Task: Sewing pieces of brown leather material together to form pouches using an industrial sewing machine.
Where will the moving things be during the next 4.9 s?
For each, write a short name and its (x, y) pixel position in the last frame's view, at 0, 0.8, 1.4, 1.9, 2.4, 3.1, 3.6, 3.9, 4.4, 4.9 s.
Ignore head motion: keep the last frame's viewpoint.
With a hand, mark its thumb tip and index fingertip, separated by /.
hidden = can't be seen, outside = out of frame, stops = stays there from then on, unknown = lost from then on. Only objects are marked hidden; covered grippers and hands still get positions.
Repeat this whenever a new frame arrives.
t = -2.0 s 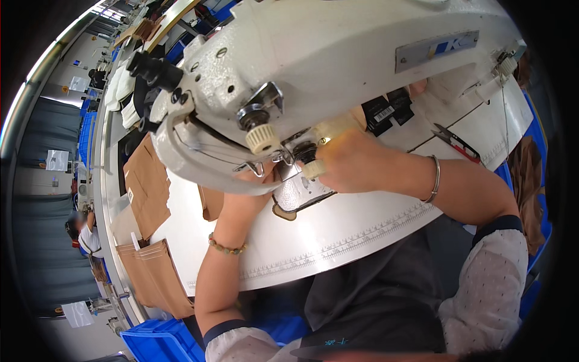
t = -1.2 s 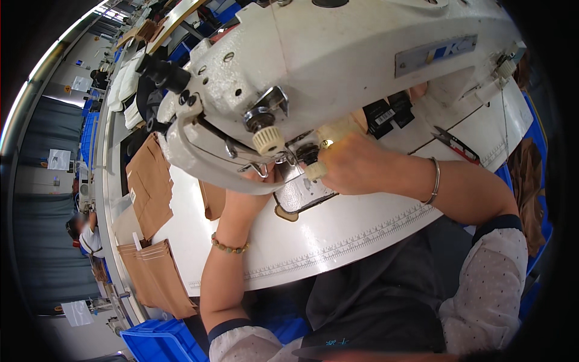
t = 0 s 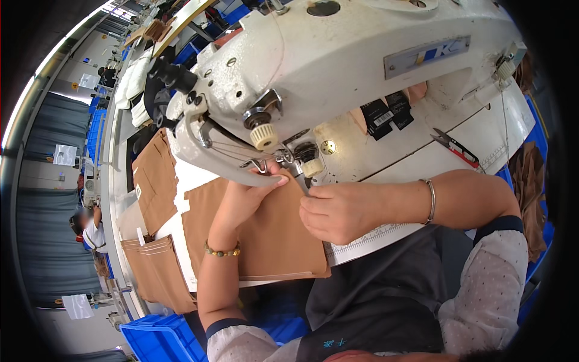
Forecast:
brown sewn pouch: (258, 228) (260, 219) (256, 216) (253, 219) (255, 217) (245, 198) (227, 184) (219, 182) (218, 179) (215, 177)
left hand: (284, 177)/(276, 179) (293, 158)/(286, 150) (296, 183)/(286, 171) (322, 251)/(318, 249) (322, 257)/(328, 248) (311, 218)/(314, 212) (295, 191)/(300, 184) (287, 183)/(296, 174) (288, 187)/(301, 175) (284, 176)/(296, 159)
right hand: (323, 224)/(327, 219) (334, 210)/(324, 202) (342, 220)/(331, 214) (345, 248)/(337, 244) (356, 251)/(352, 246) (337, 214)/(342, 212) (323, 188)/(328, 182) (321, 173)/(320, 170) (330, 173)/(331, 170) (328, 172)/(333, 167)

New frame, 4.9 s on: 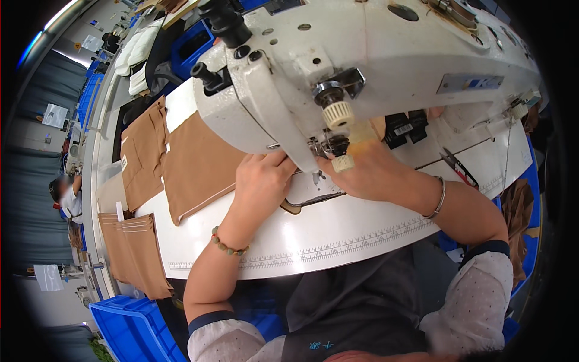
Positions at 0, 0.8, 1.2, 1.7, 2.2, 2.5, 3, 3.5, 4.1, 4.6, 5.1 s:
brown sewn pouch: (213, 159) (228, 197) (233, 253) (285, 269) (279, 296) (282, 295) (269, 307) (223, 230) (254, 205) (252, 198) (247, 197)
left hand: (285, 169)/(301, 154) (224, 205)/(211, 209) (154, 267)/(145, 272) (263, 224)/(255, 225) (244, 258)/(231, 260) (256, 259)/(259, 256) (233, 253)/(245, 254) (258, 171)/(254, 165) (292, 162)/(286, 154) (297, 151)/(290, 136) (312, 212)/(308, 180)
right hand: (333, 172)/(338, 168) (302, 223)/(312, 194) (324, 254)/(298, 248) (335, 295)/(330, 277) (298, 262)/(279, 216) (308, 264)/(307, 253) (299, 297)/(285, 293) (285, 237)/(291, 235) (325, 222)/(330, 218) (330, 207)/(325, 199) (325, 202)/(330, 199)

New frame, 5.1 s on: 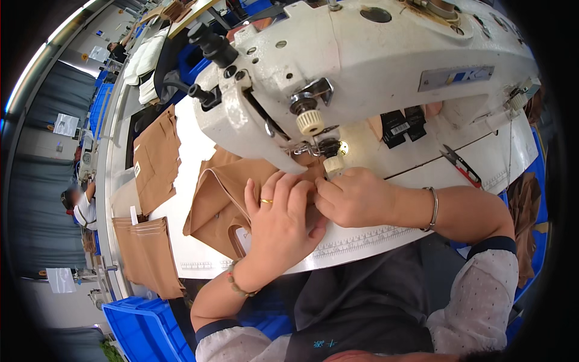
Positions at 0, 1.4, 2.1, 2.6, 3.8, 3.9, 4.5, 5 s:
brown sewn pouch: (253, 199) (239, 181) (239, 173) (187, 160) (254, 246) (243, 251) (255, 266) (256, 272)
left hand: (315, 212)/(310, 181) (292, 169)/(294, 163) (200, 158)/(210, 154) (134, 169)/(132, 171) (198, 234)/(209, 234) (170, 238)/(182, 239) (232, 245)/(229, 239) (214, 235)/(218, 236)
right hand: (328, 202)/(332, 199) (323, 189)/(319, 175) (325, 187)/(322, 176) (328, 187)/(323, 175) (273, 238)/(276, 224) (282, 233)/(292, 224) (271, 240)/(261, 216) (283, 259)/(273, 246)

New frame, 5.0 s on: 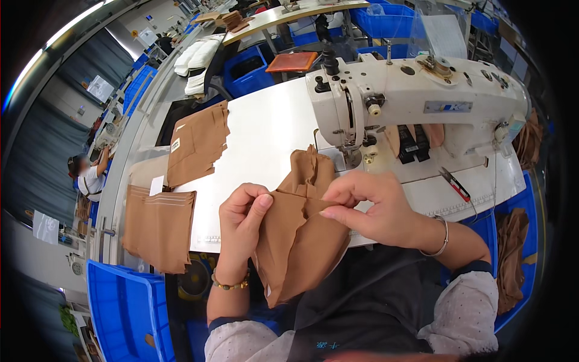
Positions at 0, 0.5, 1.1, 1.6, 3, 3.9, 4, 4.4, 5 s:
brown sewn pouch: (300, 226) (230, 246) (287, 207) (285, 201) (275, 188) (271, 178) (267, 179) (280, 214) (259, 219)
left hand: (267, 194)/(270, 197) (178, 205)/(180, 207) (329, 170)/(325, 165) (324, 162)/(322, 152) (330, 179)/(335, 167) (329, 163)/(324, 160) (326, 165)/(322, 161) (251, 201)/(245, 180) (204, 226)/(205, 215)
right hand: (329, 211)/(326, 195) (263, 274)/(242, 253) (350, 214)/(352, 206) (354, 207)/(354, 195) (349, 196)/(354, 190) (351, 190)/(346, 178) (353, 190)/(347, 178) (356, 189)/(356, 185) (311, 190)/(315, 187)

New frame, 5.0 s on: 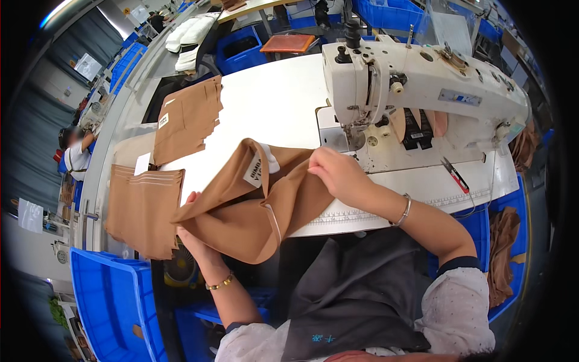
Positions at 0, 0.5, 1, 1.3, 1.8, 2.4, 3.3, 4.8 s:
brown sewn pouch: (253, 199) (292, 196) (352, 221) (520, 236) (496, 256) (497, 249) hidden hidden
brown panel with pocket and label: (186, 119) (186, 119) (186, 119) (186, 119) (186, 119) (186, 119) (176, 122) (278, 190)
brown panel with white stitched hem: (145, 211) (145, 211) (145, 211) (145, 211) (145, 211) (145, 211) (145, 211) (255, 206)
left hand: (193, 206)/(194, 195) (218, 190)/(206, 185) (204, 186)/(191, 178) (218, 186)/(209, 181) (215, 185)/(208, 185) (220, 190)/(215, 183) (185, 138)/(187, 141) (301, 187)/(291, 181)
right hand: (311, 170)/(316, 167) (375, 195)/(380, 182) (337, 251)/(334, 241) (533, 270)/(538, 250) (489, 239)/(498, 225) (503, 261)/(509, 257) (506, 224)/(513, 211) (317, 221)/(312, 198)

